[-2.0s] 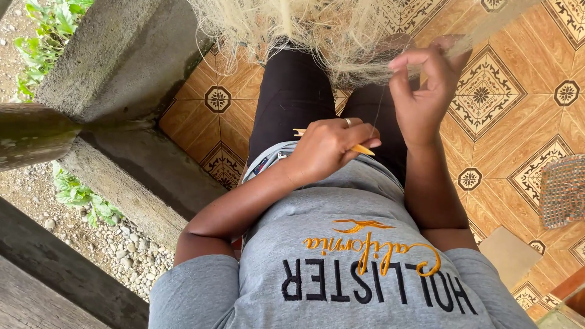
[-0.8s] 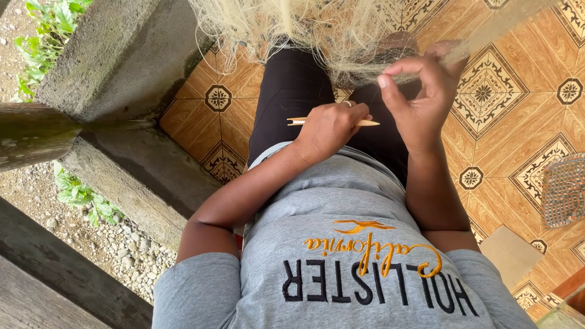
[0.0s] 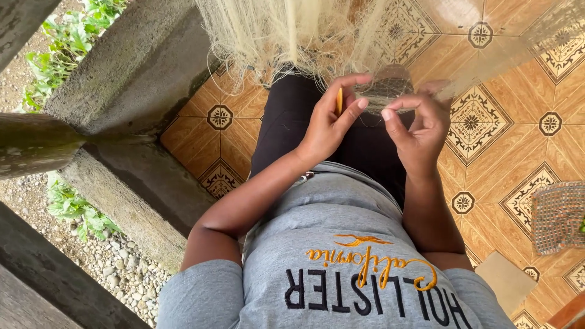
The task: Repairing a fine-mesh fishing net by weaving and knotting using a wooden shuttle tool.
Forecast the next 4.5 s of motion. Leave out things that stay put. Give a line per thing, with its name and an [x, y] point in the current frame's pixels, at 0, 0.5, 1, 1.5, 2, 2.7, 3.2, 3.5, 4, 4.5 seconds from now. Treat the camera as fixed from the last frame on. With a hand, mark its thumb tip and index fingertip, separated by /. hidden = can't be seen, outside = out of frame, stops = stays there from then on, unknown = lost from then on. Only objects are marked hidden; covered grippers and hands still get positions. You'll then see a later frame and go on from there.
wooden netting shuttle: [339, 102] [345, 104] [329, 115] [327, 114] [323, 113] [324, 114] [311, 111] [313, 112] [321, 118] [327, 125]
cream fine-mesh fishing net: [320, 44] [318, 52] [320, 55] [324, 55] [325, 41] [319, 37] [317, 41] [315, 43] [319, 45] [325, 40]
left hand: [366, 103]/[369, 78] [366, 109]/[370, 108] [345, 102]/[351, 108] [342, 100]/[343, 104] [337, 99]/[337, 101] [336, 96]/[340, 103] [321, 90]/[323, 95] [323, 93]/[328, 98] [333, 103]/[338, 108] [343, 110]/[348, 116]
right hand: [384, 109]/[391, 109] [386, 108]/[391, 108] [376, 98]/[383, 91] [416, 97]/[464, 86] [417, 92]/[428, 97] [417, 92]/[434, 70] [419, 95]/[451, 99] [396, 104]/[378, 107] [381, 109]/[361, 97] [371, 112]/[347, 90]

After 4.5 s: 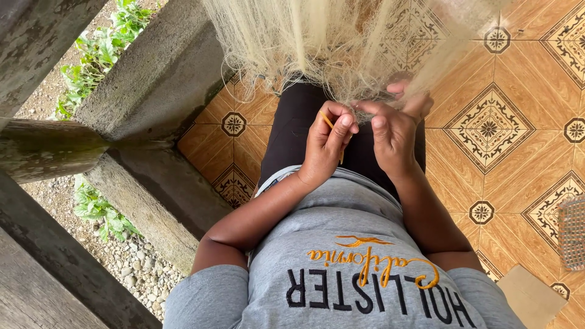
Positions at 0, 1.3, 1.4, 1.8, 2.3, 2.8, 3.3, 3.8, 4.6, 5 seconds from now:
wooden netting shuttle: [333, 130] [332, 145] [323, 150] [318, 157] [320, 163] [330, 167] [331, 165] [332, 166] [332, 174] [331, 173]
left hand: [347, 114]/[353, 120] [352, 131]/[348, 102] [348, 133]/[343, 102] [350, 142]/[338, 110] [355, 148]/[357, 128] [364, 155]/[373, 144] [364, 149]/[373, 141] [364, 152]/[373, 147] [368, 162]/[375, 158] [368, 163]/[377, 161]
right hand: [374, 116]/[351, 95] [402, 103]/[378, 107] [404, 104]/[379, 106] [407, 105]/[382, 108] [405, 105]/[376, 108] [400, 102]/[372, 107] [397, 103]/[374, 111] [378, 117]/[373, 119] [386, 112]/[376, 120] [386, 110]/[375, 117]

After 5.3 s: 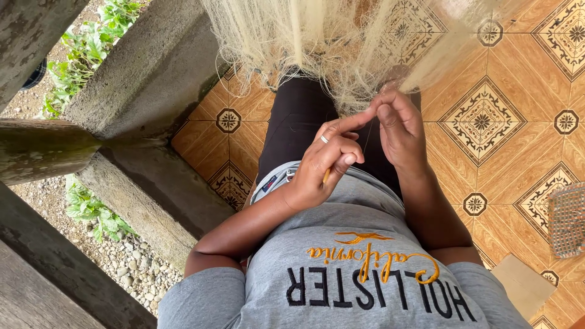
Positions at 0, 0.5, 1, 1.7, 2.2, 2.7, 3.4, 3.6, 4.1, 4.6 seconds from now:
wooden netting shuttle: [327, 172] [318, 161] [330, 171] [328, 171] [317, 124] [308, 118] [299, 117] [280, 132] [298, 120] [301, 119]
left hand: [353, 152]/[363, 158] [349, 143]/[357, 154] [357, 150]/[362, 159] [355, 151]/[363, 157] [350, 112]/[342, 74] [337, 103]/[338, 105] [311, 97]/[324, 85] [263, 113]/[285, 94] [327, 117]/[335, 95] [336, 105]/[336, 106]
right hand: [384, 105]/[373, 109] [385, 113]/[377, 116] [389, 115]/[377, 124] [376, 117]/[373, 125] [368, 121]/[363, 128] [359, 107]/[353, 114] [352, 114]/[343, 118] [351, 113]/[343, 118] [354, 113]/[348, 117] [349, 115]/[344, 120]

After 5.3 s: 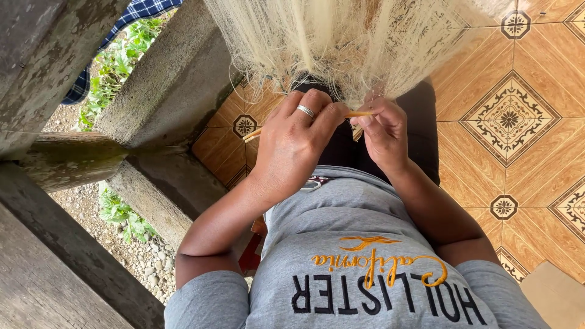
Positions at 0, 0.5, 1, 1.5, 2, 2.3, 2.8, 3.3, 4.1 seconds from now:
wooden netting shuttle: [309, 121] [327, 120] [344, 120] [404, 180] [365, 180] [338, 131] [311, 120] [347, 147] [380, 219]
left hand: [342, 112]/[339, 115] [359, 119]/[363, 115] [380, 120]/[391, 116] [428, 216]/[426, 219] [368, 185]/[382, 177] [358, 139]/[379, 132] [358, 118]/[365, 120] [375, 146]/[399, 140] [402, 257]/[406, 250]
right hand: [358, 117]/[356, 122] [360, 124]/[366, 126] [365, 122]/[370, 128] [380, 109]/[371, 118] [384, 109]/[379, 116] [385, 111]/[378, 118] [376, 108]/[373, 117] [369, 112]/[366, 118] [372, 110]/[368, 112]

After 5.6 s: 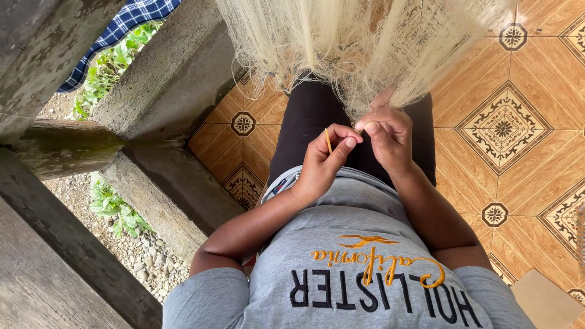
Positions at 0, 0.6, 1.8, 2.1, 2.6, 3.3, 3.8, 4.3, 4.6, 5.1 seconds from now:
wooden netting shuttle: [329, 146] [329, 140] [319, 141] [319, 142] [317, 146] [316, 149] [318, 149] [320, 148] [324, 122] [328, 110]
left hand: [354, 140]/[362, 141] [353, 134]/[359, 137] [339, 134]/[347, 135] [339, 135]/[347, 136] [338, 139]/[346, 141] [337, 144]/[343, 145] [340, 146]/[345, 147] [335, 134]/[346, 136] [352, 119]/[350, 92] [357, 100]/[357, 104]
right hand: [373, 125]/[363, 126] [367, 128]/[358, 128] [378, 136]/[363, 140] [366, 141]/[362, 139] [369, 139]/[366, 140] [371, 139]/[369, 140] [372, 136]/[370, 137] [396, 115]/[391, 111] [407, 115]/[396, 115] [405, 112]/[391, 106]

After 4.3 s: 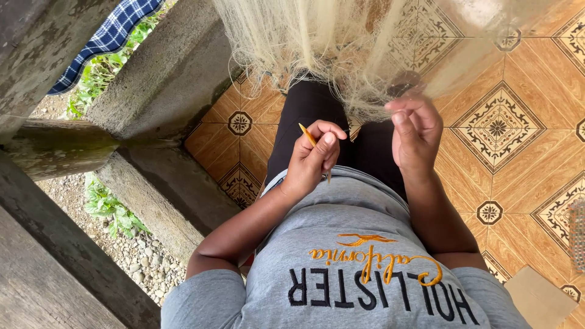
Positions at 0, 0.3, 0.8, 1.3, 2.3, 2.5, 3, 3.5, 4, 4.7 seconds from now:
wooden netting shuttle: [316, 148] [321, 122] [324, 110] [320, 115] [320, 118] [319, 117] [320, 116] [327, 121] [311, 115] [321, 111]
cream fine-mesh fishing net: [338, 48] [340, 46] [340, 45] [343, 49] [337, 44] [337, 47] [334, 51] [343, 48] [342, 47] [343, 32]
left hand: [331, 134]/[342, 135] [348, 119]/[346, 91] [353, 99]/[354, 103] [342, 104]/[343, 109] [339, 107]/[342, 112] [338, 108]/[342, 112] [339, 107]/[342, 111] [350, 115]/[349, 119] [329, 105]/[330, 110] [341, 104]/[342, 109]
right hand: [392, 114]/[387, 110] [403, 115]/[391, 114] [401, 111]/[386, 105] [391, 106]/[391, 110] [374, 112]/[367, 93] [378, 106]/[370, 103] [368, 109]/[385, 118] [375, 100]/[377, 108] [396, 111]/[426, 103] [411, 97]/[417, 91]

